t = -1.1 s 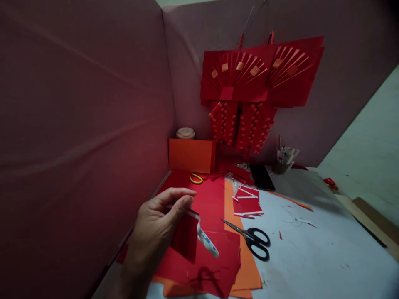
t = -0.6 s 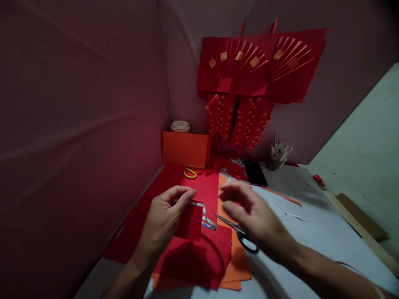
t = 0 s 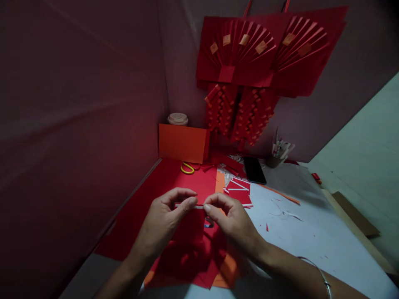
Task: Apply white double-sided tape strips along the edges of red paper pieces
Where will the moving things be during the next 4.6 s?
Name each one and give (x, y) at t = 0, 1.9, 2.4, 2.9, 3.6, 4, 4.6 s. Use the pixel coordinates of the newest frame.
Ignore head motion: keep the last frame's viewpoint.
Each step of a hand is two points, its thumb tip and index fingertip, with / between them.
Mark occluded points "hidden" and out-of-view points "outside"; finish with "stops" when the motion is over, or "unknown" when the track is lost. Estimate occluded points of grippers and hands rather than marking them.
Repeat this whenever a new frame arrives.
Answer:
small red paper piece with white tape strips: (190, 223) (197, 207) (197, 207) (197, 207) (192, 217) (193, 219) (187, 229)
white double-sided tape roll: (209, 221) (210, 213) (210, 213) (210, 213) (209, 221) (213, 212) (220, 214)

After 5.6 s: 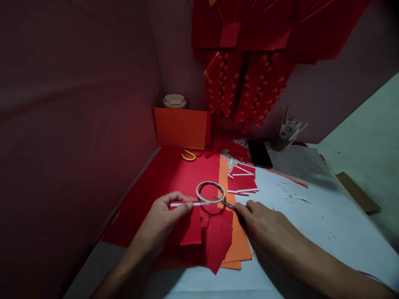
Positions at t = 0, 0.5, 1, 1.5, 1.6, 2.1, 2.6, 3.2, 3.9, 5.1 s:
small red paper piece with white tape strips: (187, 224) (188, 224) (190, 227) (192, 227) (193, 227) (195, 228) (196, 230) (196, 230) (195, 207) (187, 200)
white double-sided tape roll: (211, 193) (217, 188) (221, 196) (215, 201) (215, 201) (215, 201) (215, 201) (215, 201) (215, 201) (209, 197)
black-handled scissors: (234, 208) (242, 212) (264, 213) (240, 221) (230, 231) (220, 240) (218, 238) (220, 238) hidden (245, 215)
left hand: (196, 203)/(189, 207) (196, 202)/(188, 209) (194, 202)/(185, 207) (195, 203)/(190, 203) (193, 203)/(189, 203) (194, 203)/(189, 204) (196, 203)/(190, 205) (195, 204)/(190, 205) (190, 201)/(184, 190) (178, 191)/(176, 190)
right hand: (250, 223)/(237, 216) (250, 214)/(235, 195) (267, 216)/(249, 205) (244, 223)/(228, 220) (231, 236)/(220, 234) (220, 252)/(212, 242) (218, 247)/(210, 241) (220, 247)/(212, 238) unknown

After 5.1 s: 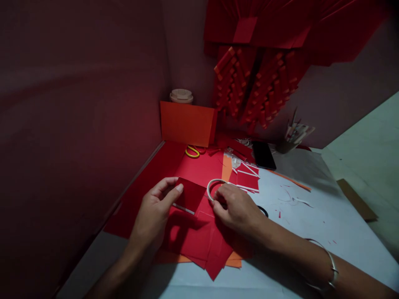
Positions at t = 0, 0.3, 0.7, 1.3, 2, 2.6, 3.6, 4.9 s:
small red paper piece with white tape strips: (188, 196) (185, 198) (184, 202) (189, 204) (190, 207) (192, 207) (192, 208) (189, 207)
white double-sided tape roll: (218, 192) (220, 183) (204, 198) (205, 195) (207, 192) (207, 192) (207, 193) (204, 198)
left hand: (184, 185)/(181, 184) (181, 183)/(181, 186) (187, 186)/(188, 188) (190, 190)/(193, 190) (195, 195)/(201, 192) (197, 196)/(202, 197) (196, 197)/(202, 196) (189, 196)/(195, 193)
right hand: (217, 202)/(217, 204) (220, 192)/(220, 194) (215, 214)/(214, 213) (209, 203)/(206, 203) (204, 201)/(203, 205) (204, 201)/(202, 206) (204, 202)/(203, 207) (203, 203)/(203, 194)

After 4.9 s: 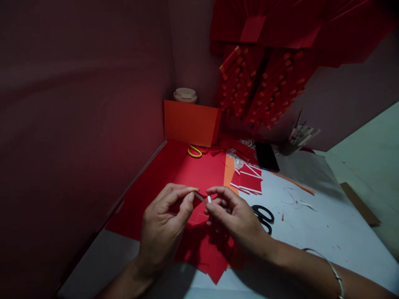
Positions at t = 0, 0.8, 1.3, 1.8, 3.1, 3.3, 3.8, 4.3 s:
small red paper piece with white tape strips: (193, 208) (194, 206) (192, 207) (195, 212) (194, 228) (194, 226) (188, 211) (187, 207)
white double-sided tape roll: (211, 201) (209, 199) (208, 198) (208, 199) (217, 212) (219, 206) (208, 186) (202, 181)
black-handled scissors: (259, 216) (259, 216) (259, 216) (259, 216) (259, 216) (254, 213) (247, 208) (245, 210)
left hand: (194, 196)/(199, 194) (192, 202)/(199, 195) (191, 194)/(194, 193) (200, 196)/(199, 206) (205, 206)/(200, 215) (202, 201)/(196, 210) (187, 187)/(184, 196) (183, 183)/(180, 192)
right hand: (207, 204)/(207, 195) (209, 204)/(204, 194) (210, 205)/(206, 203) (211, 205)/(210, 208) (215, 214)/(206, 207) (219, 202)/(211, 191) (257, 215)/(248, 212) (253, 217)/(239, 205)

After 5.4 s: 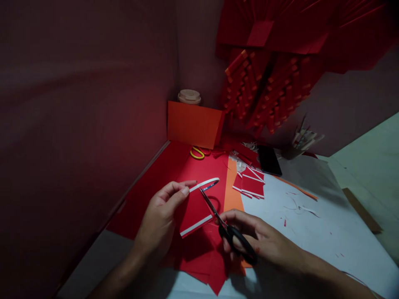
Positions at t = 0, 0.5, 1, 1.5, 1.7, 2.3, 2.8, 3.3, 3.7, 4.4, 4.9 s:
small red paper piece with white tape strips: (194, 213) (195, 213) (196, 214) (197, 214) (196, 213) (193, 210) (214, 228) (244, 186) stops
white double-sided tape roll: (209, 184) (210, 185) (211, 185) (210, 185) (208, 188) (203, 184) (212, 198) (210, 193) (228, 228) (219, 210) (219, 206)
black-handled scissors: (228, 230) (227, 229) (225, 229) (223, 230) (223, 230) (231, 213) (234, 216) stops
left hand: (192, 187)/(189, 194) (192, 187)/(192, 191) (192, 189)/(191, 195) (192, 189)/(192, 194) (192, 188)/(192, 194) (188, 187)/(186, 195) (213, 213)/(215, 215) (198, 195)/(197, 195) (218, 224)/(225, 233) (209, 205)/(209, 204) (214, 210)/(212, 217)
right hand: (228, 241)/(218, 226) (227, 240)/(217, 224) (225, 239)/(214, 225) (224, 239)/(213, 223) (225, 240)/(213, 225) (240, 219)/(231, 215) (223, 229)/(225, 232) (252, 182)/(252, 169) (233, 224)/(222, 218) (229, 221)/(222, 213) (227, 226)/(218, 218)

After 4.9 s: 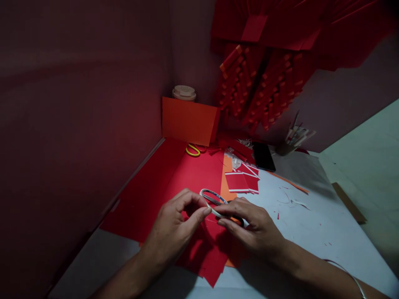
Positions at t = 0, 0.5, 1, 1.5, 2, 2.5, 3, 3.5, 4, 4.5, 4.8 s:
white double-sided tape roll: (214, 202) (215, 201) (218, 206) (224, 205) (226, 201) (225, 199) (238, 197) (235, 205) (227, 215) (227, 220) (227, 220)
small plain red paper piece: hidden hidden hidden hidden (185, 232) (201, 223) (209, 198) (205, 205) (206, 200) (210, 203) (210, 204)
left hand: (209, 206)/(207, 213) (209, 208)/(207, 210) (207, 206)/(206, 211) (206, 205)/(205, 209) (189, 243)/(180, 233) (199, 217)/(191, 222) (196, 194)/(196, 195) (204, 190)/(202, 192) (204, 193)/(206, 191) (209, 199)/(216, 202) (210, 200)/(214, 203)
right hand: (222, 221)/(213, 213) (220, 221)/(213, 211) (220, 219)/(212, 202) (222, 214)/(216, 213) (227, 204)/(223, 205) (227, 204)/(223, 206) (242, 187)/(241, 188) (240, 200)/(237, 201) (226, 209)/(221, 210) stops

